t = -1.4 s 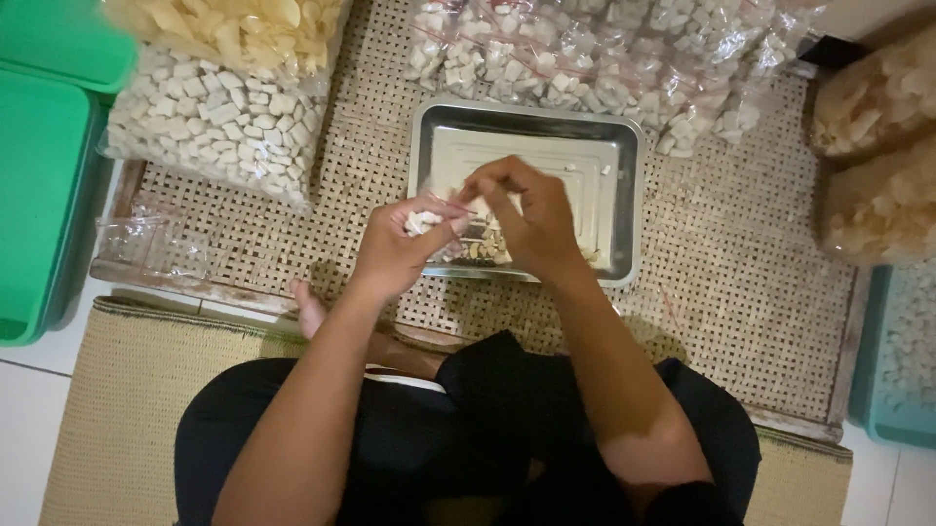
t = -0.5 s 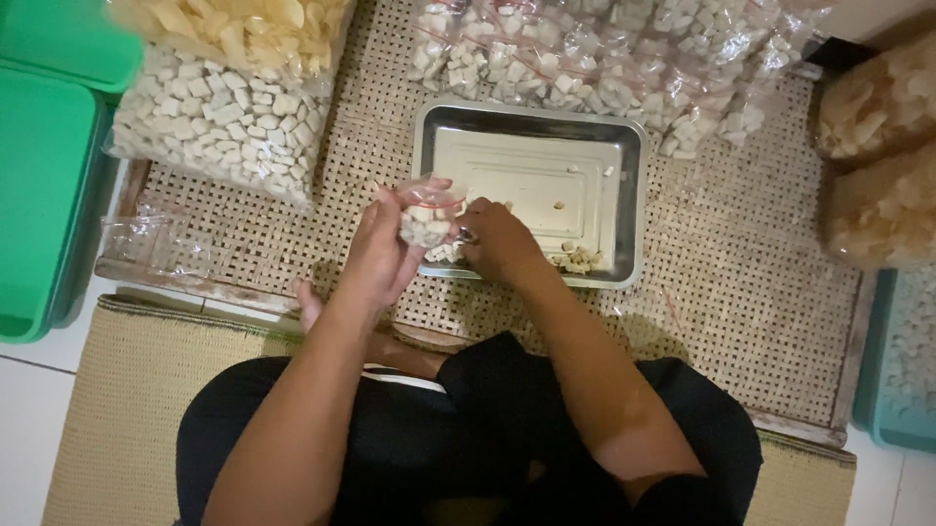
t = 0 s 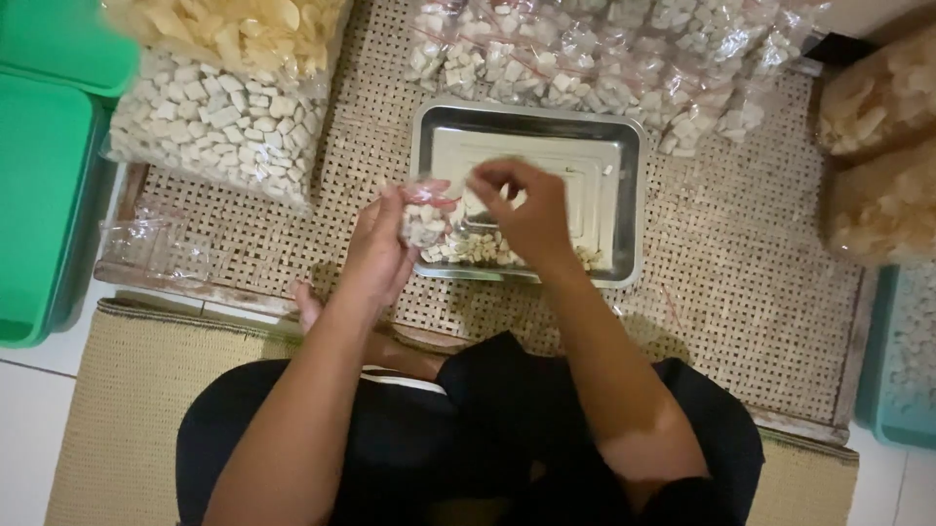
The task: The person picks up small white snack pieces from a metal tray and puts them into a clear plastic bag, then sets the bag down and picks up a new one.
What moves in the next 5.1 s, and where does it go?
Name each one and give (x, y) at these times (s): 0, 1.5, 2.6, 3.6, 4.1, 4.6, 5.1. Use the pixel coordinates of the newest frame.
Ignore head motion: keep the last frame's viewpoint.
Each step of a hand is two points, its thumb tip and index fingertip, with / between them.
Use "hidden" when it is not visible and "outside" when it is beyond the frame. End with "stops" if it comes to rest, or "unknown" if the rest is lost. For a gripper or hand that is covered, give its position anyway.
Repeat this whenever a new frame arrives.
small clear zip bag: (427, 216) (435, 221) (462, 222) (670, 52) (611, 53) (659, 103) (659, 103)
small clear zip bag: (643, 313) (643, 313) (643, 313) (643, 313) (643, 313) (643, 313) (661, 332)
left hand: (390, 181)/(439, 195) (415, 184)/(441, 206) (424, 224)/(433, 224) unknown
right hand: (466, 186)/(473, 175) (473, 227)/(467, 213) (499, 200)/(498, 206) outside (636, 2)/outside (672, 286)/(680, 258) (666, 324)/(660, 318)

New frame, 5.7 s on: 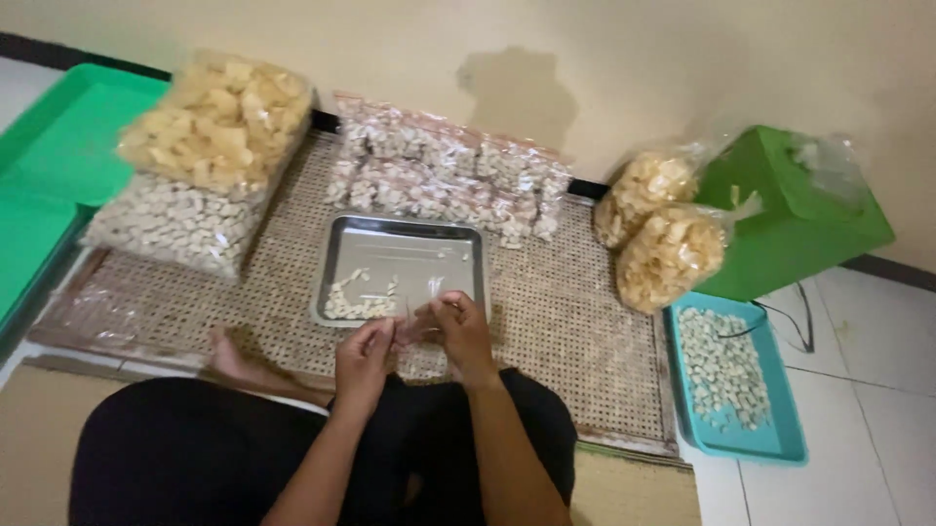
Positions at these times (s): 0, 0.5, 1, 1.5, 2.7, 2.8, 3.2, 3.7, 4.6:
small clear zip bag: (414, 336) (353, 358) (352, 362) (356, 369) (335, 381) (325, 390) (342, 364) (316, 282) (322, 267)
left hand: (388, 318)/(396, 313) (352, 343)/(348, 348) (358, 351)/(356, 350) (363, 362)/(359, 361) (342, 364)/(339, 338) (336, 362)/(332, 340) (367, 377)/(359, 339) (315, 265)/(329, 261) (322, 238)/(345, 278)
right hand: (433, 300)/(434, 301) (352, 349)/(376, 322) (361, 355)/(371, 336) (353, 372)/(365, 343) (330, 387)/(339, 389) (326, 392)/(332, 390) (326, 428)/(327, 391) (393, 277)/(389, 270) (341, 255)/(337, 250)

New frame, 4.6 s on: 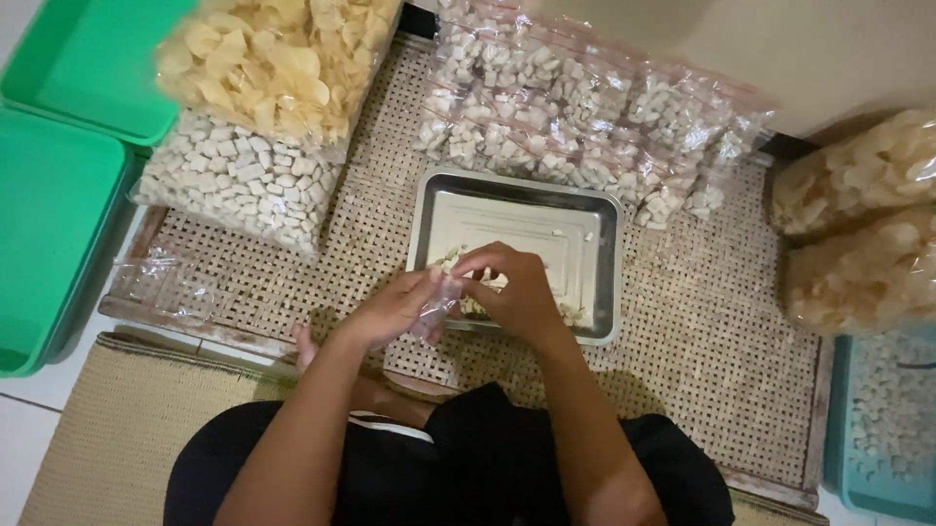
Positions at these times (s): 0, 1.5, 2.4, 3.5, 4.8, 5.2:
small clear zip bag: (436, 304) (438, 299) (424, 282) (436, 298) (418, 289) (427, 304)
left hand: (437, 263)/(458, 304) (442, 261)/(458, 287) (405, 239)/(440, 266) (443, 268)/(453, 285) (395, 232)/(446, 260) (432, 251)/(461, 283)
right hand: (456, 278)/(453, 273) (471, 270)/(472, 260) (466, 307)/(467, 301) (447, 280)/(440, 280) (485, 274)/(483, 266) (464, 267)/(466, 248)

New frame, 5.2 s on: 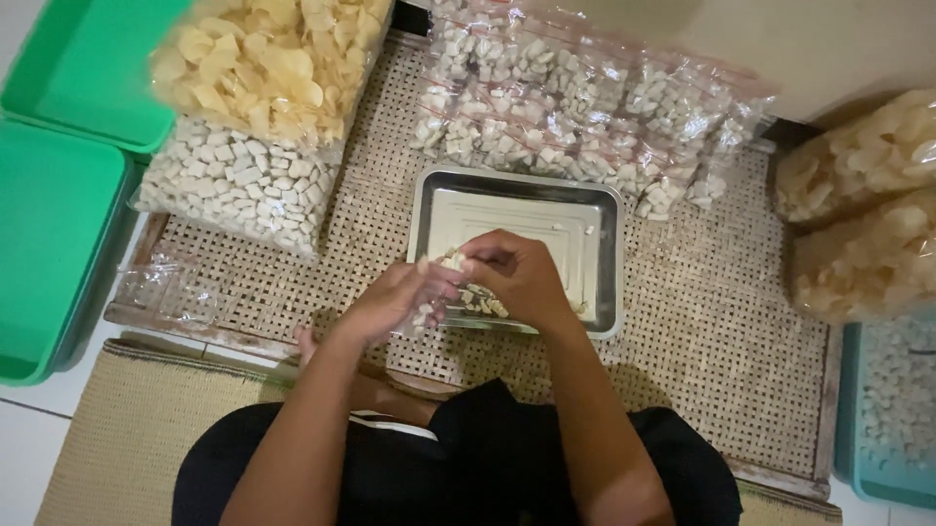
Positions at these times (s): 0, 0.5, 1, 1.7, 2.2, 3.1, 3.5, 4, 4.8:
small clear zip bag: (426, 302) (438, 308) (439, 296) (422, 278) (425, 284) (430, 301) (431, 298) (424, 284) (418, 281)
left hand: (428, 249)/(459, 281) (454, 281)/(436, 328) (443, 273)/(464, 283) (404, 242)/(427, 231) (406, 242)/(433, 242) (439, 252)/(437, 312) (421, 270)/(430, 304) (375, 242)/(446, 261) (364, 246)/(437, 259)
right hand: (461, 265)/(462, 246) (443, 295)/(442, 285) (477, 247)/(473, 240) (435, 307)/(430, 294) (454, 299)/(452, 293) (435, 278)/(429, 276) (437, 279)/(433, 274) (539, 226)/(536, 218) (548, 240)/(553, 230)

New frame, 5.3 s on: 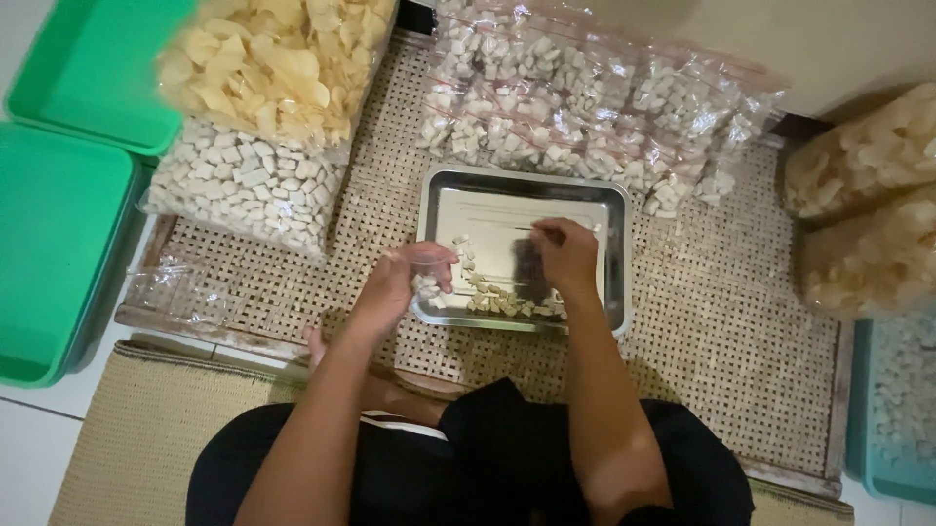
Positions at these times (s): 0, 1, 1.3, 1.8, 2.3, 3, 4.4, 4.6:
left hand: (387, 242)/(455, 264) (402, 246)/(456, 275) (414, 244)/(465, 271) (388, 234)/(445, 248) (377, 238)/(444, 252) (414, 245)/(462, 262) (424, 251)/(462, 272) (413, 257)/(458, 275)
right hand: (530, 236)/(536, 227) (452, 274)/(443, 270) (451, 270)/(449, 262) (599, 223)/(595, 209) (582, 237)/(587, 241) (447, 258)/(453, 256) (438, 292)/(444, 278) (442, 289)/(455, 286)

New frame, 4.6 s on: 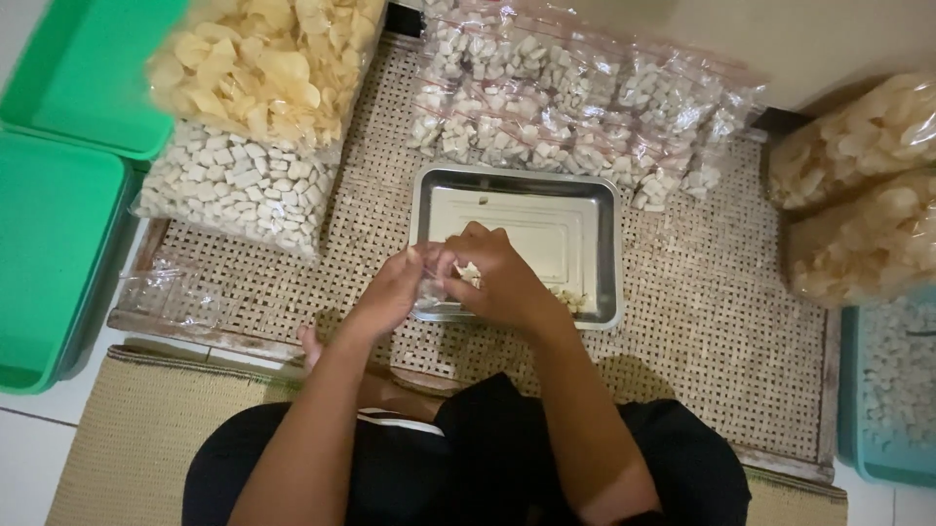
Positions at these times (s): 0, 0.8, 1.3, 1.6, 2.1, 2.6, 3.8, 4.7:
left hand: (404, 253)/(450, 272) (393, 233)/(432, 253) (400, 237)/(438, 261) (400, 237)/(438, 262) (394, 236)/(435, 255) (394, 233)/(436, 255) (382, 233)/(426, 253) (412, 238)/(442, 265)
right hand: (433, 284)/(447, 281) (462, 266)/(462, 266) (452, 243)/(451, 240) (466, 224)/(459, 225) (462, 275)/(449, 252) (480, 240)/(479, 232) (459, 290)/(458, 283) (430, 263)/(430, 257)

